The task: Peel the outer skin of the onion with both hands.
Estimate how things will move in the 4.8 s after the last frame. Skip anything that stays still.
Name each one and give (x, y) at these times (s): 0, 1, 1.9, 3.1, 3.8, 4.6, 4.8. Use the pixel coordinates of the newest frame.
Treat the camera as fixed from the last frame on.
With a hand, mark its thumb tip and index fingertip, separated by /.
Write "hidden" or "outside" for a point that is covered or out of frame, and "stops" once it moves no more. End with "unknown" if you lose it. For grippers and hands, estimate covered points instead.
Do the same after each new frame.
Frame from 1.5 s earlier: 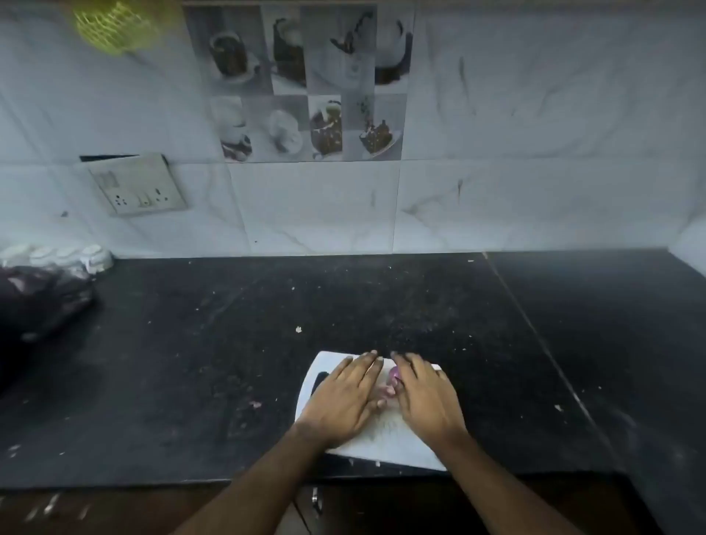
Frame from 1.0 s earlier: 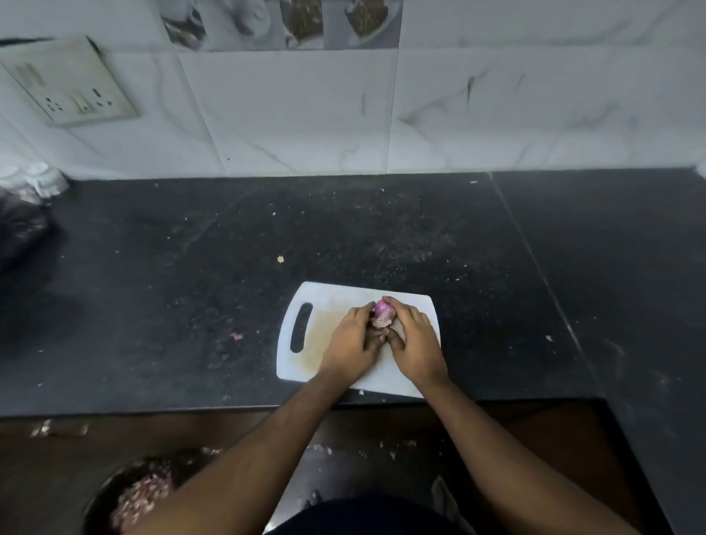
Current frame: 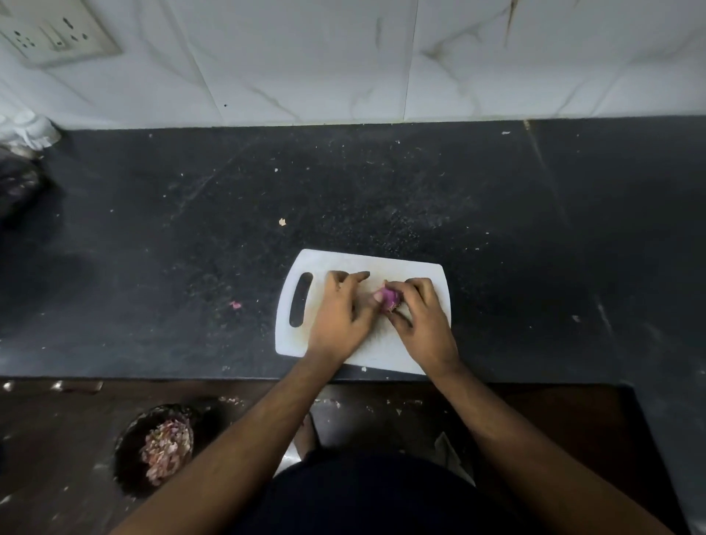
small red onion: (389, 298) (377, 308) (376, 312) (374, 305) (375, 303) (369, 306) (368, 308)
left hand: (379, 294)/(367, 273) (382, 319)/(379, 292) (388, 326)/(377, 310) (390, 320)/(370, 284) (375, 315)/(377, 283) (375, 317)/(364, 303) (378, 320)/(365, 306)
right hand: (390, 314)/(387, 286) (388, 301)/(389, 297) (389, 303)/(386, 306) (389, 296)/(389, 295) (392, 304)/(388, 307) (403, 301)/(396, 283) (384, 299)/(384, 302)

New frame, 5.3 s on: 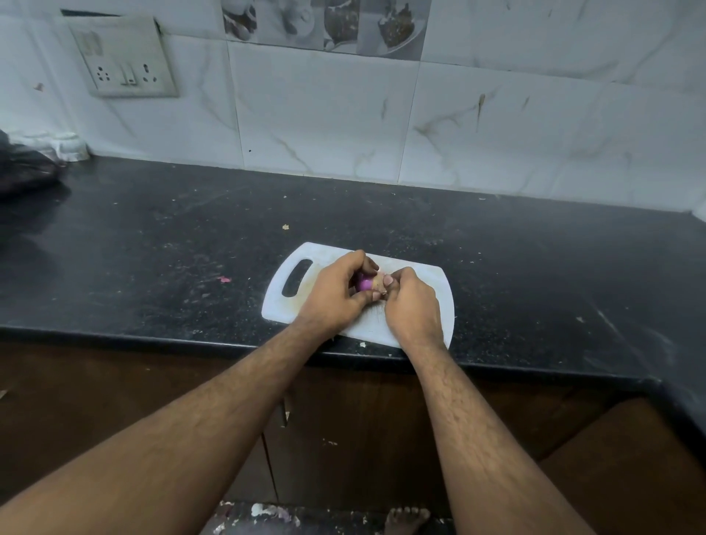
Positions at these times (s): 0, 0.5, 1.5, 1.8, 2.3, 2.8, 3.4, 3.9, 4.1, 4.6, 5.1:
left hand: (374, 295)/(368, 279) (376, 283)/(374, 255) (372, 294)/(368, 272) (372, 295)/(366, 272) (376, 290)/(372, 272) (370, 288)/(378, 269) (368, 292)/(379, 265) (374, 294)/(372, 262) (382, 287)/(373, 254) (383, 285)/(380, 266) (383, 284)/(371, 260)
right hand: (394, 277)/(393, 282) (403, 274)/(400, 261) (378, 276)/(381, 279) (383, 275)/(383, 283) (405, 272)/(400, 262) (389, 274)/(386, 274) (382, 276)/(386, 282) (385, 280)/(390, 281) (386, 280)/(390, 279) (416, 278)/(413, 276) (389, 276)/(387, 269)

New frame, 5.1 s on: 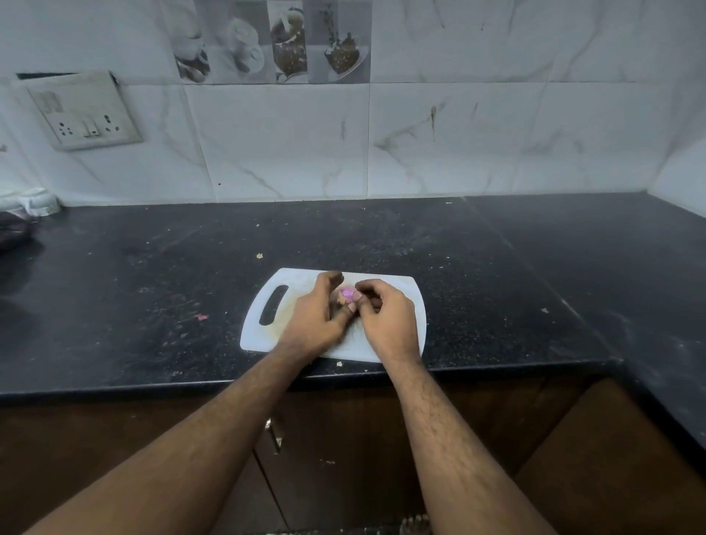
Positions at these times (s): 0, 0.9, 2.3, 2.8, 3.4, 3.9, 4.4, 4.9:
left hand: (354, 301)/(342, 279) (351, 303)/(351, 284) (353, 308)/(350, 291) (355, 309)/(347, 294) (350, 302)/(344, 291) (348, 311)/(351, 298) (357, 310)/(341, 294) (359, 319)/(349, 290)
right hand: (359, 293)/(357, 287) (363, 294)/(357, 288) (362, 292)/(364, 298) (367, 302)/(367, 296) (383, 298)/(380, 296) (351, 283)/(358, 295) (383, 292)/(382, 295) (360, 291)/(357, 287)

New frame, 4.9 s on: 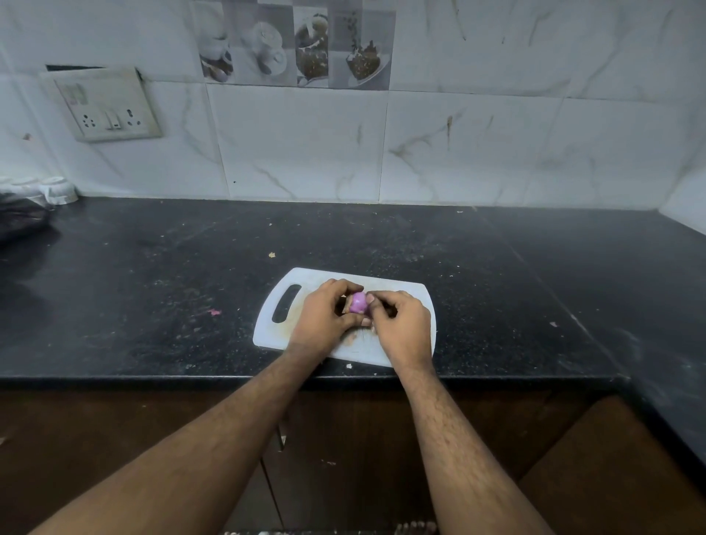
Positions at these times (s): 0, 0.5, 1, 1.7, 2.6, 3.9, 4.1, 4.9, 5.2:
right hand: (372, 295)/(369, 291) (376, 292)/(371, 295) (369, 304)/(367, 295) (373, 297)/(371, 295) (373, 300)/(371, 296) (370, 297)/(370, 296) (373, 302)/(372, 300) (384, 296)/(383, 297) (366, 295)/(371, 302)

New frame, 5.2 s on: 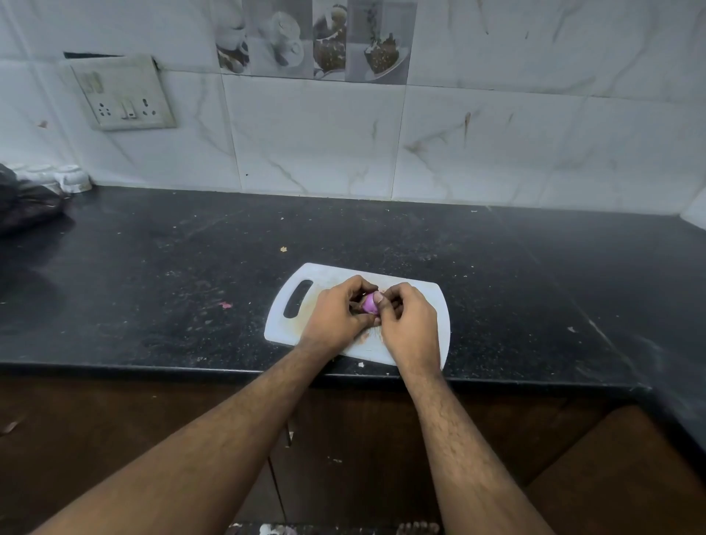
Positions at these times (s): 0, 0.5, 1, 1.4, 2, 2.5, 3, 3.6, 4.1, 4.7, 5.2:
left hand: (378, 320)/(374, 296) (379, 323)/(375, 296) (381, 311)/(367, 277) (385, 314)/(374, 288) (379, 317)/(375, 286) (376, 313)/(374, 281) (373, 309)/(375, 288) (381, 306)/(376, 294) (369, 301)/(371, 292) (371, 303)/(372, 288) (372, 306)/(375, 291)
right hand: (380, 293)/(384, 300) (405, 292)/(403, 297) (385, 290)/(383, 296) (389, 299)/(383, 295) (384, 303)/(387, 300) (403, 300)/(395, 288) (381, 294)/(380, 290) (380, 297)/(386, 294) (403, 304)/(402, 301) (385, 293)/(376, 289) (390, 305)/(384, 299)

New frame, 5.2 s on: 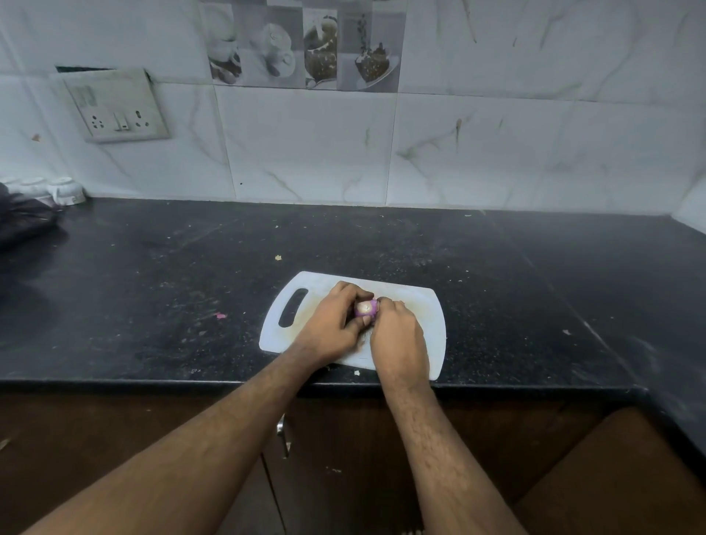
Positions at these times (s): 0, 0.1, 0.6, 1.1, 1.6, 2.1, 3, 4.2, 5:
right hand: (385, 312)/(380, 306) (386, 311)/(382, 308) (387, 302)/(384, 301) (387, 298)/(386, 280) (379, 306)/(373, 296) (375, 313)/(378, 314) (411, 300)/(413, 283) (378, 303)/(376, 301) (383, 293)/(382, 303)

